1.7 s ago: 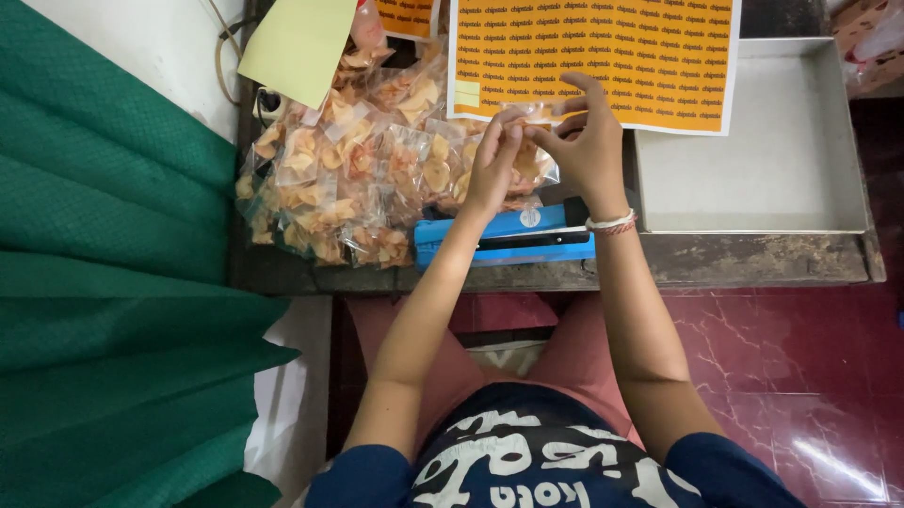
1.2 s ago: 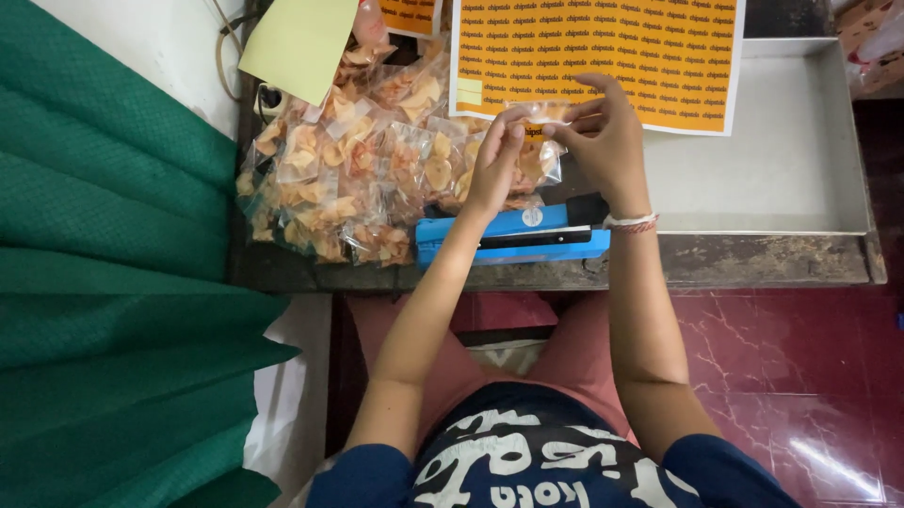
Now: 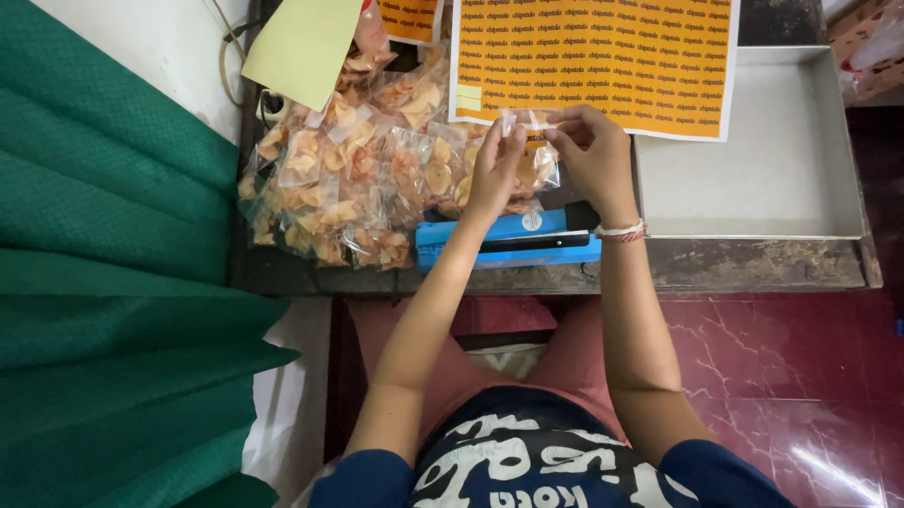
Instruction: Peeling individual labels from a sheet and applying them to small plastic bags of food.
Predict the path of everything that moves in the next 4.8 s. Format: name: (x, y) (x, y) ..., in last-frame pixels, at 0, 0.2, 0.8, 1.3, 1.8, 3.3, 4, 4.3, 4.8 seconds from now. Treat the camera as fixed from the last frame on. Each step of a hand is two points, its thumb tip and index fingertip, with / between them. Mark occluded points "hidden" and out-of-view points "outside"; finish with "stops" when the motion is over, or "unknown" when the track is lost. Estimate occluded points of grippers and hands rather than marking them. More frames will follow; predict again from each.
small clear bag of chips: (531, 152) (532, 152) (533, 151) (699, 91) (754, 182) hidden hidden hidden hidden
orange label sheet: (593, 61) (593, 61) (593, 61) (593, 61) (601, 15) (613, 5) (603, 15) stops
small orange label: (534, 135) (532, 135) (534, 136) (711, 92) (765, 179) hidden hidden hidden hidden
left hand: (527, 127)/(525, 106) (514, 128)/(522, 107) (539, 137)/(535, 120) (563, 118)/(571, 105) (579, 138)/(580, 143) (578, 114)/(586, 116) (473, 83)/(459, 55) (479, 80)/(470, 54) (481, 67)/(467, 46)
right hand: (545, 132)/(550, 120) (548, 132)/(550, 120) (547, 146)/(555, 130) (712, 120)/(728, 116) (775, 198)/(786, 195) (671, 114)/(683, 97) (526, 54)/(521, 58) (497, 49)/(482, 58) (487, 65)/(482, 55)

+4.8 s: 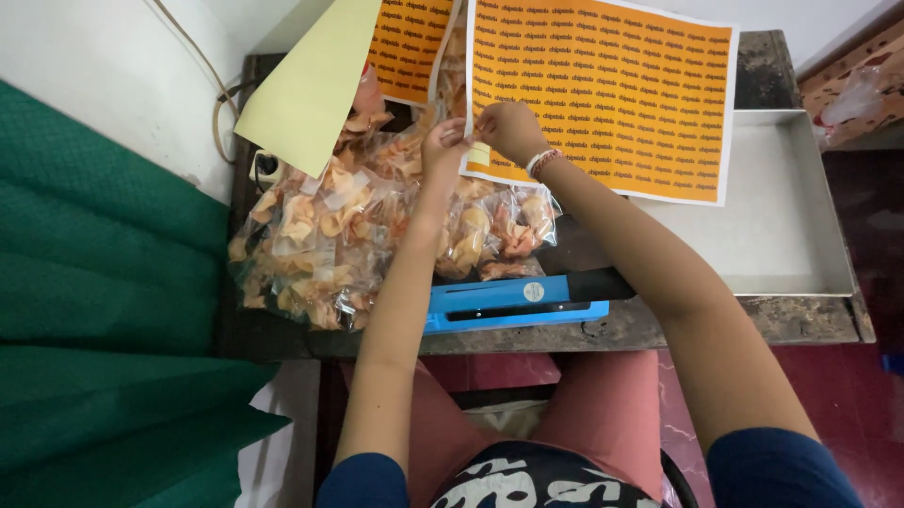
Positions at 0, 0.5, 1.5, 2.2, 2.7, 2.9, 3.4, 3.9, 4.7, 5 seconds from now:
small clear bag of chips: hidden hidden hidden hidden hidden hidden hidden hidden (323, 197) (353, 182)
orange label sheet: (600, 96) (600, 99) (600, 100) (595, 102) (604, 135) stops
small orange label: (482, 137) (481, 129) (488, 120) (499, 117) (513, 120) (522, 136) (529, 148) (547, 181) (657, 230) (633, 219)
left hand: (476, 138)/(461, 117) (471, 130)/(459, 111) (465, 132)/(458, 114) (461, 126)/(455, 109) (507, 120)/(494, 105) (519, 129)/(502, 110) (513, 154)/(495, 126) (506, 196)/(492, 155) (346, 196)/(346, 194) (363, 179)/(367, 174)
right hand: (481, 135)/(477, 126) (478, 133)/(477, 125) (492, 119)/(489, 118) (510, 114)/(505, 119) (512, 120)/(522, 125) (517, 136)/(525, 134) (541, 148)/(548, 120) (558, 182)/(558, 177) (665, 256)/(670, 233) (642, 252)/(648, 225)

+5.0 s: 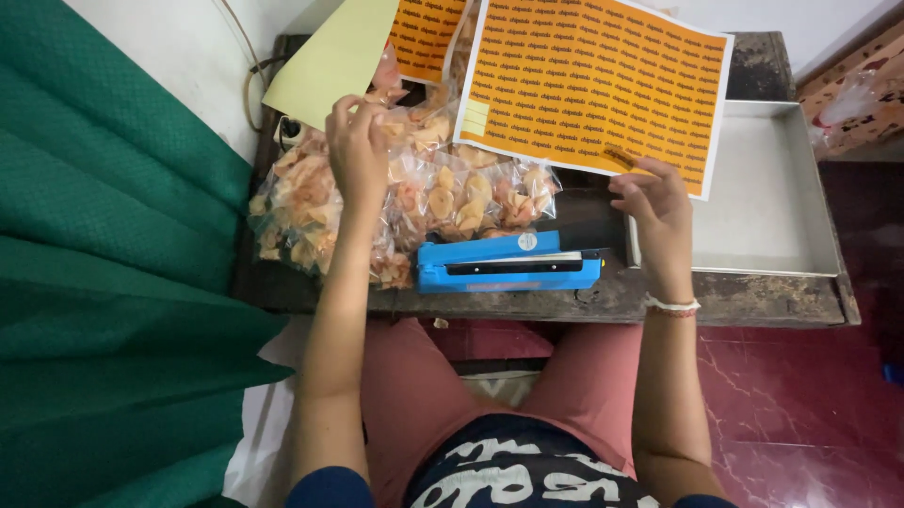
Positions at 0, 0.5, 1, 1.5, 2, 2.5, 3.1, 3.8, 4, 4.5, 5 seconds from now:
small clear bag of chips: (370, 124) (478, 165) (533, 165) (545, 164) (546, 179) (544, 181) (546, 183) (546, 185) (547, 184) (550, 177) (548, 170)
small orange label: (620, 155) (567, 117) (621, 120) (613, 131) (552, 163) (549, 167) (545, 167) (543, 167) (543, 166) (546, 158) (548, 153)
left hand: (379, 123)/(383, 117) (487, 128)/(493, 125) (508, 124)/(541, 117) (530, 152)/(532, 127) (528, 161)/(540, 143) (526, 171)/(535, 150) (526, 178)/(534, 149) (525, 179)/(528, 145) (527, 176)/(530, 144) (534, 165)/(549, 144) (536, 156)/(546, 138)
right hand: (627, 186)/(633, 161) (548, 179)/(578, 133) (548, 179)/(635, 137) (602, 158)/(636, 137) (574, 157)/(569, 165) (568, 159)/(567, 168) (558, 164)/(564, 168) (554, 165)/(563, 169) (556, 164)/(564, 167) (557, 155)/(567, 161) (571, 146)/(565, 153)

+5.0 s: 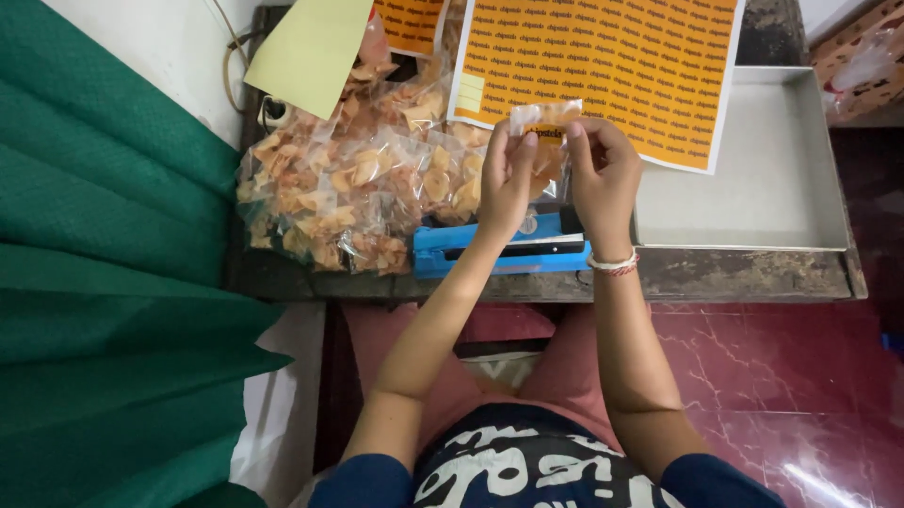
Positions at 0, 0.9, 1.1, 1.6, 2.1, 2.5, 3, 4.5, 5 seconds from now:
right hand: (570, 124)/(564, 132) (545, 136)/(564, 151) (547, 135)/(561, 151) (550, 133)/(559, 152) (549, 123)/(552, 145) (564, 128)/(549, 142) (551, 133)/(548, 147) (586, 131)/(558, 164) (557, 130)/(552, 147)

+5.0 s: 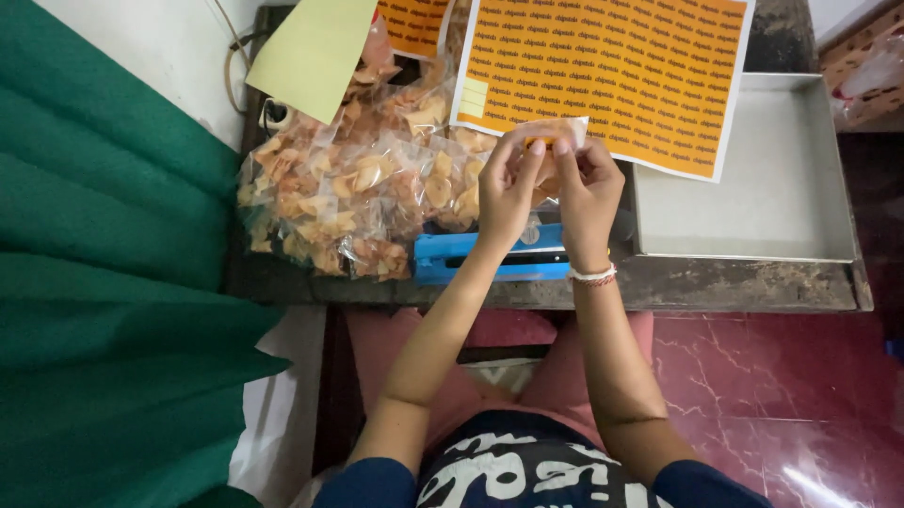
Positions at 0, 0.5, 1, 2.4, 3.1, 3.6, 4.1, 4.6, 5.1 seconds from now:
small clear bag of chips: (549, 161) (546, 141) (605, 113) (671, 157) (703, 134) (676, 168) (664, 146) (654, 114) (657, 133)
orange label sheet: (603, 73) (603, 73) (603, 73) (607, 52) (614, 38) (614, 31) stops
small orange label: (547, 144) (548, 131) (603, 101) (674, 153) (703, 133) (659, 167) (655, 146) (654, 104) (656, 127)
left hand: (542, 146)/(551, 132) (534, 125)/(551, 110) (555, 108)/(574, 82) (562, 150)/(594, 129) (585, 98)/(618, 68) (604, 91)/(639, 47) (606, 93)/(635, 45) (605, 95)/(634, 48) (605, 98)/(632, 52)
right hand: (562, 141)/(556, 158) (565, 119)/(556, 143) (623, 102)/(613, 120) (688, 147)/(681, 149) (726, 125)/(712, 139) (677, 163)/(675, 163) (674, 140)/(670, 140) (675, 95)/(669, 102) (653, 143)/(692, 105)

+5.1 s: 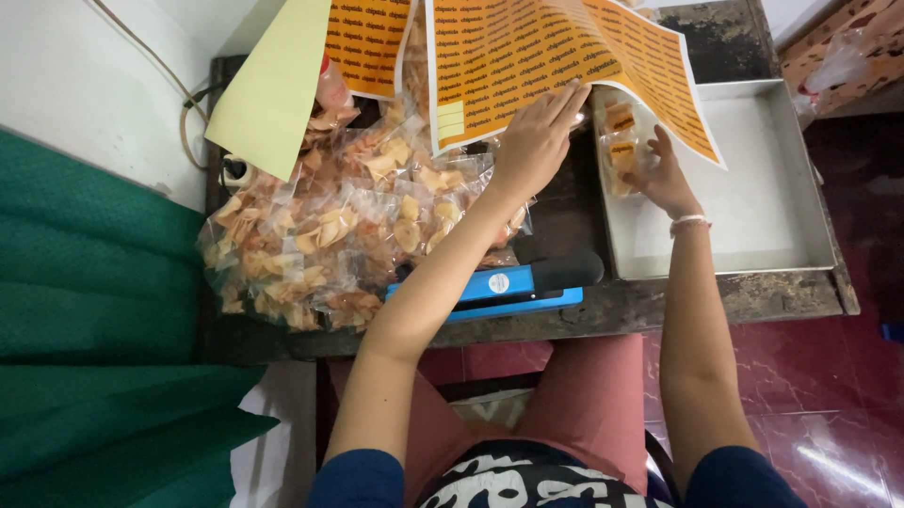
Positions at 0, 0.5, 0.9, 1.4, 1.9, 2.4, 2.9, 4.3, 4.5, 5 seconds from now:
small clear bag of chips: (621, 164) (628, 140) (656, 125) (651, 120) (655, 124) (655, 124) hidden hidden hidden hidden
orange label sheet: (565, 58) (565, 58) (571, 51) (570, 51) (576, 51) (578, 64) (568, 85) stops
small orange label: (623, 150) (629, 124) hidden hidden hidden hidden hidden hidden hidden hidden
left hand: (565, 130)/(586, 86) (566, 130)/(587, 84) (570, 126)/(590, 80) (570, 127)/(591, 80) (570, 125)/(591, 79) (577, 138)/(597, 96) (518, 149)/(532, 130) (455, 106)/(440, 86) (458, 103)/(440, 86) (451, 114)/(439, 89)
right hand: (621, 167)/(657, 125) (624, 150)/(644, 126) (659, 126)/(668, 121) (651, 113)/(674, 99) (683, 105)/(707, 93) (717, 119)/(731, 111) (728, 178)/(728, 170) (453, 107)/(455, 97) (453, 107)/(452, 101) (459, 103)/(453, 102)

